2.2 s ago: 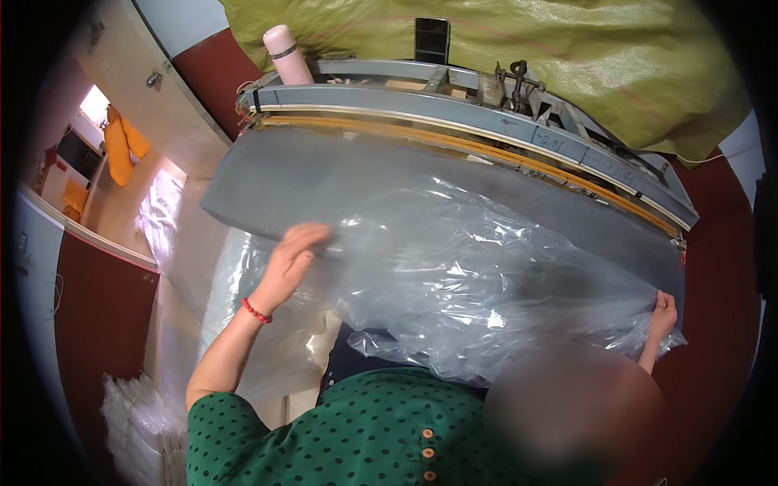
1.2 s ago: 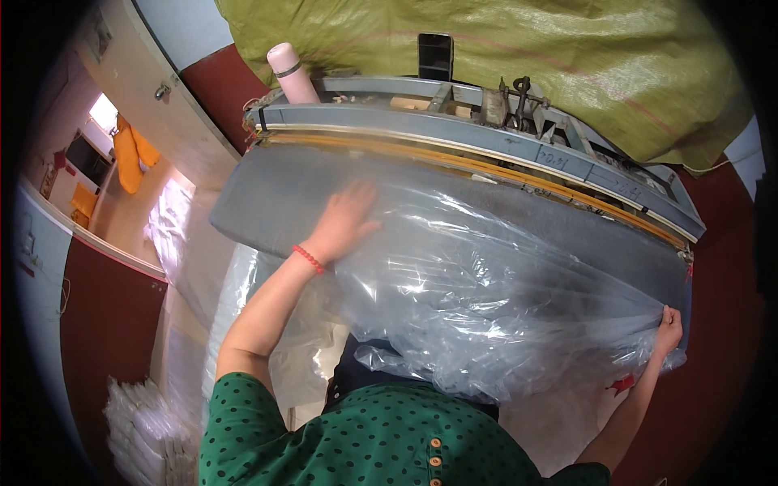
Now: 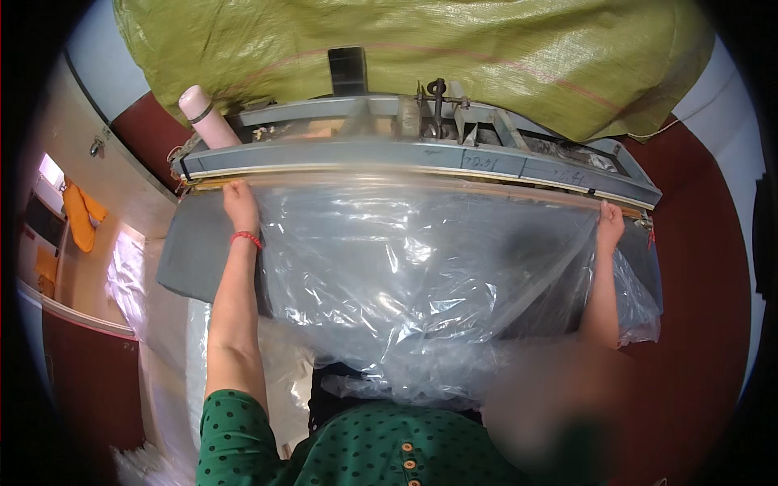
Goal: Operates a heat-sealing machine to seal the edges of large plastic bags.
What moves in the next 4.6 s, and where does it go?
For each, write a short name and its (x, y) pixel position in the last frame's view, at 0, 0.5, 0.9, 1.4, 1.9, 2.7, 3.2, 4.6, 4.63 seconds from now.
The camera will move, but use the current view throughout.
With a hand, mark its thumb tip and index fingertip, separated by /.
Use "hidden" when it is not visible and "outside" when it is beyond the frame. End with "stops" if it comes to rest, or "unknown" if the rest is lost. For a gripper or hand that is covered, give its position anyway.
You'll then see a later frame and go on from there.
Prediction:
large clear plastic bag: (419, 279) (419, 279) (412, 288) (403, 344) (398, 326) (363, 300) (323, 314) (175, 377) (177, 376)
left hand: (239, 179)/(243, 186) (229, 184)/(230, 186) (246, 205)/(257, 215) (339, 292)/(319, 290) (267, 375)/(267, 374) (194, 233)/(184, 217) (136, 280)/(132, 273) (83, 333)/(84, 337) (81, 332)/(82, 335)
right hand: (606, 203)/(604, 207) (618, 206)/(619, 207) (629, 255)/(629, 267) (489, 246)/(496, 205) (543, 176)/(536, 183) (653, 265)/(656, 273) (670, 261)/(673, 265) (235, 364)/(237, 356) (239, 357)/(241, 348)

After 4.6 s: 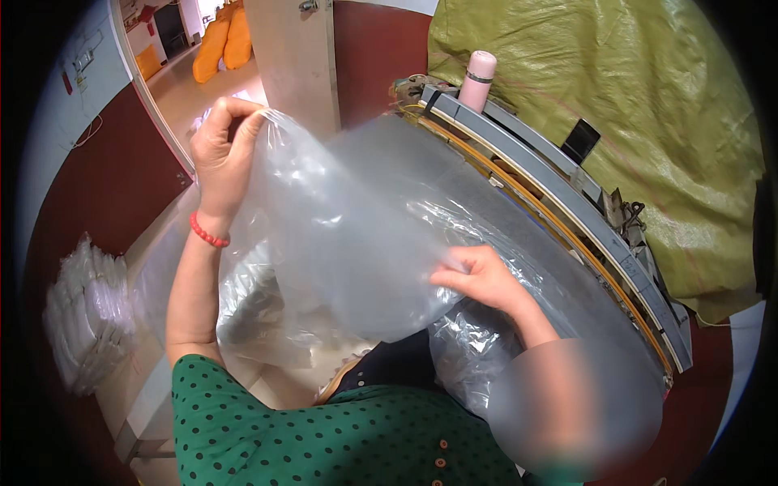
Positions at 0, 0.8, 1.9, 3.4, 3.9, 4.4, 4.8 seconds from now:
large clear plastic bag: (371, 255) (430, 285) (399, 210) (560, 370) (564, 383) (531, 359) (499, 336)
left hand: (272, 118)/(270, 121) (384, 207)/(382, 204) (163, 259)/(151, 241) (543, 290)/(537, 288) (520, 294)/(517, 290) (417, 246)/(416, 248) (442, 210)/(436, 211)
right hand: (435, 281)/(436, 275) (434, 260)/(429, 208) (549, 252)/(538, 244) (627, 363)/(620, 361) (645, 408)/(646, 415) (650, 410)/(650, 413) (653, 409)/(651, 415)

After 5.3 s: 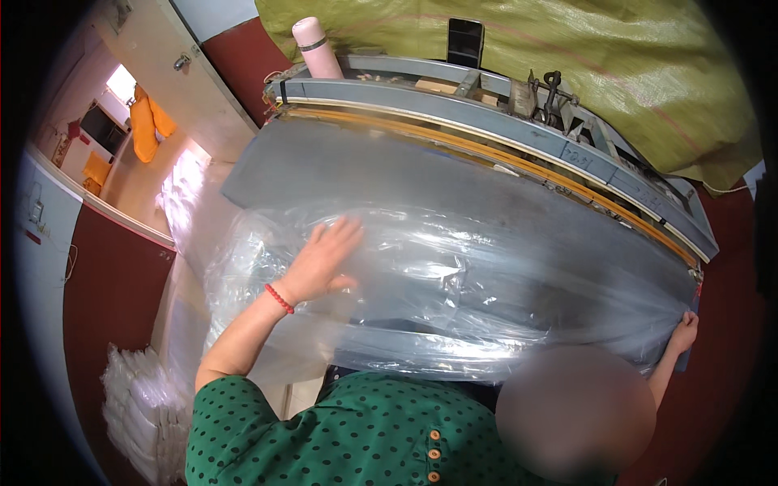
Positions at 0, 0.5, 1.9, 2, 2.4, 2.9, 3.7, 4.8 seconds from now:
large clear plastic bag: (450, 298) (449, 299) (490, 260) (487, 262) (453, 256) (453, 281) (467, 296) (496, 261)
left hand: (357, 275)/(359, 232) (364, 235)/(360, 208) (313, 112)/(316, 118) (312, 115)/(316, 119) (293, 145)/(291, 142) (336, 228)/(334, 210) (373, 216)/(371, 183) (336, 115)/(337, 120)
right hand: (690, 311)/(692, 313) (700, 324)/(698, 321) (685, 260)/(685, 263) (684, 256)/(683, 258) (613, 194)/(626, 185) (644, 254)/(646, 259) (680, 310)/(680, 318) (670, 243)/(670, 249)

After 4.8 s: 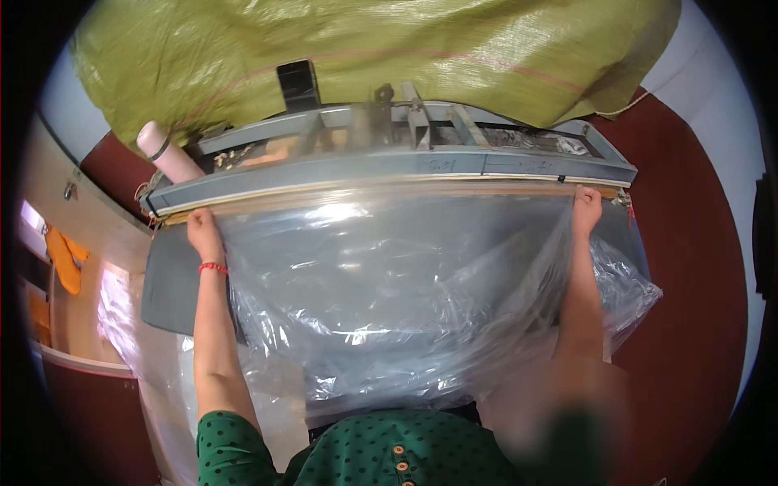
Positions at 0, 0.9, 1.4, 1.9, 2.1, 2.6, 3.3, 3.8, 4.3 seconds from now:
large clear plastic bag: (401, 292) (418, 338) (408, 341) (290, 356) (291, 375) (296, 376) (351, 358) (378, 387) (324, 319)
left hand: (205, 209)/(208, 213) (184, 315)/(178, 306) (296, 386)/(303, 383) (151, 330)/(132, 310) (280, 297)/(254, 260) (280, 276)/(265, 284) (294, 415)/(308, 417) (240, 435)/(241, 433) (137, 242)/(130, 235)
right hand: (579, 185)/(582, 190) (651, 284)/(663, 293) (639, 239)/(635, 231) (363, 248)/(360, 215) (340, 276)/(333, 241) (323, 289)/(313, 271) (489, 201)/(484, 204) (674, 296)/(674, 292) (633, 237)/(635, 241)

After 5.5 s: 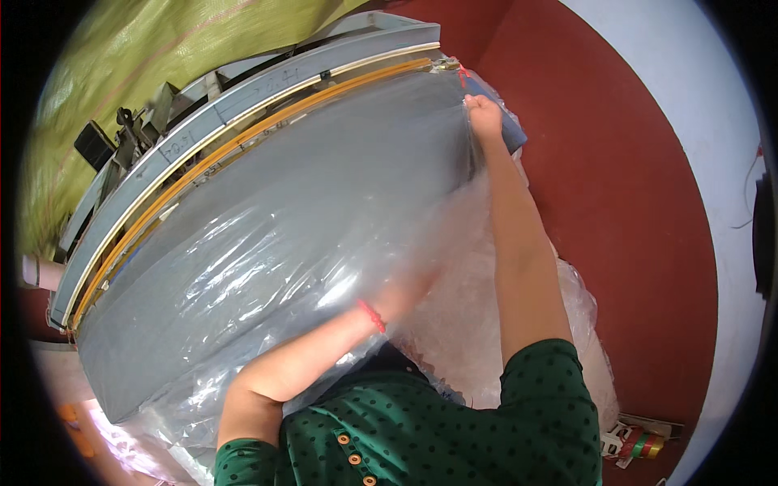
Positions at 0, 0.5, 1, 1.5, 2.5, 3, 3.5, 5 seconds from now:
large clear plastic bag: (328, 273) (326, 269) (330, 285) (304, 302) (227, 353) (207, 330) (245, 331) (242, 277)
left hand: (446, 286)/(440, 260) (446, 320)/(456, 294) (437, 312)/(428, 280) (323, 395)/(355, 388) (124, 467)/(117, 459) (96, 385)/(79, 367) (134, 361)/(115, 342) (78, 319)/(83, 323)
right hand: (465, 97)/(467, 104) (469, 96)/(469, 105) (473, 92)/(475, 101) (470, 95)/(469, 104) (482, 92)/(486, 97) (482, 95)/(485, 99) (483, 93)/(487, 100) (417, 63)/(420, 68)

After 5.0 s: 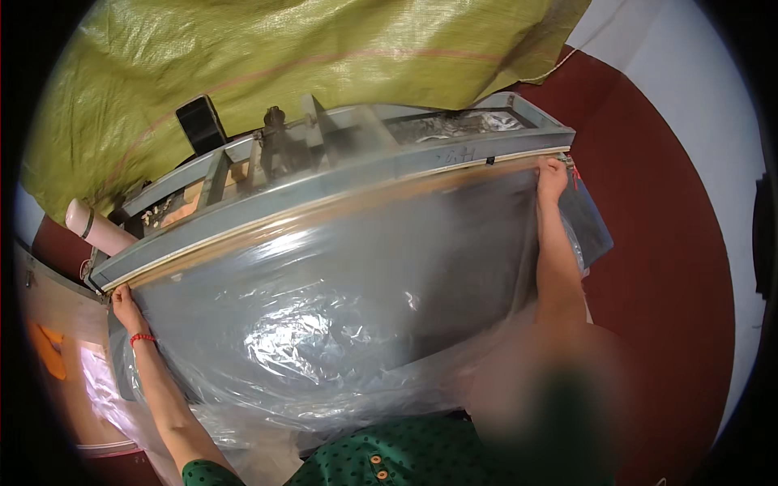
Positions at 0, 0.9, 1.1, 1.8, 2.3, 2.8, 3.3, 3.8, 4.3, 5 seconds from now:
large clear plastic bag: (346, 316) (340, 363) (310, 408) (352, 398) (300, 392) (388, 343) (418, 345) (376, 398) (308, 420) (328, 349)
left hand: (121, 283)/(126, 290) (149, 340)/(150, 339) (157, 379)/(156, 379) (271, 450)/(273, 442) (75, 345)/(62, 340) (110, 315)/(105, 317) (503, 413)/(510, 368) (174, 443)/(164, 422) unknown
right hand: (543, 155)/(544, 160) (640, 202)/(646, 199) (483, 197)/(482, 168) (595, 204)/(593, 199) (619, 221)/(619, 223) (605, 221)/(607, 222) (597, 215)/(599, 216) (602, 217)/(605, 218) (594, 210)/(598, 212) (604, 213)/(608, 217)

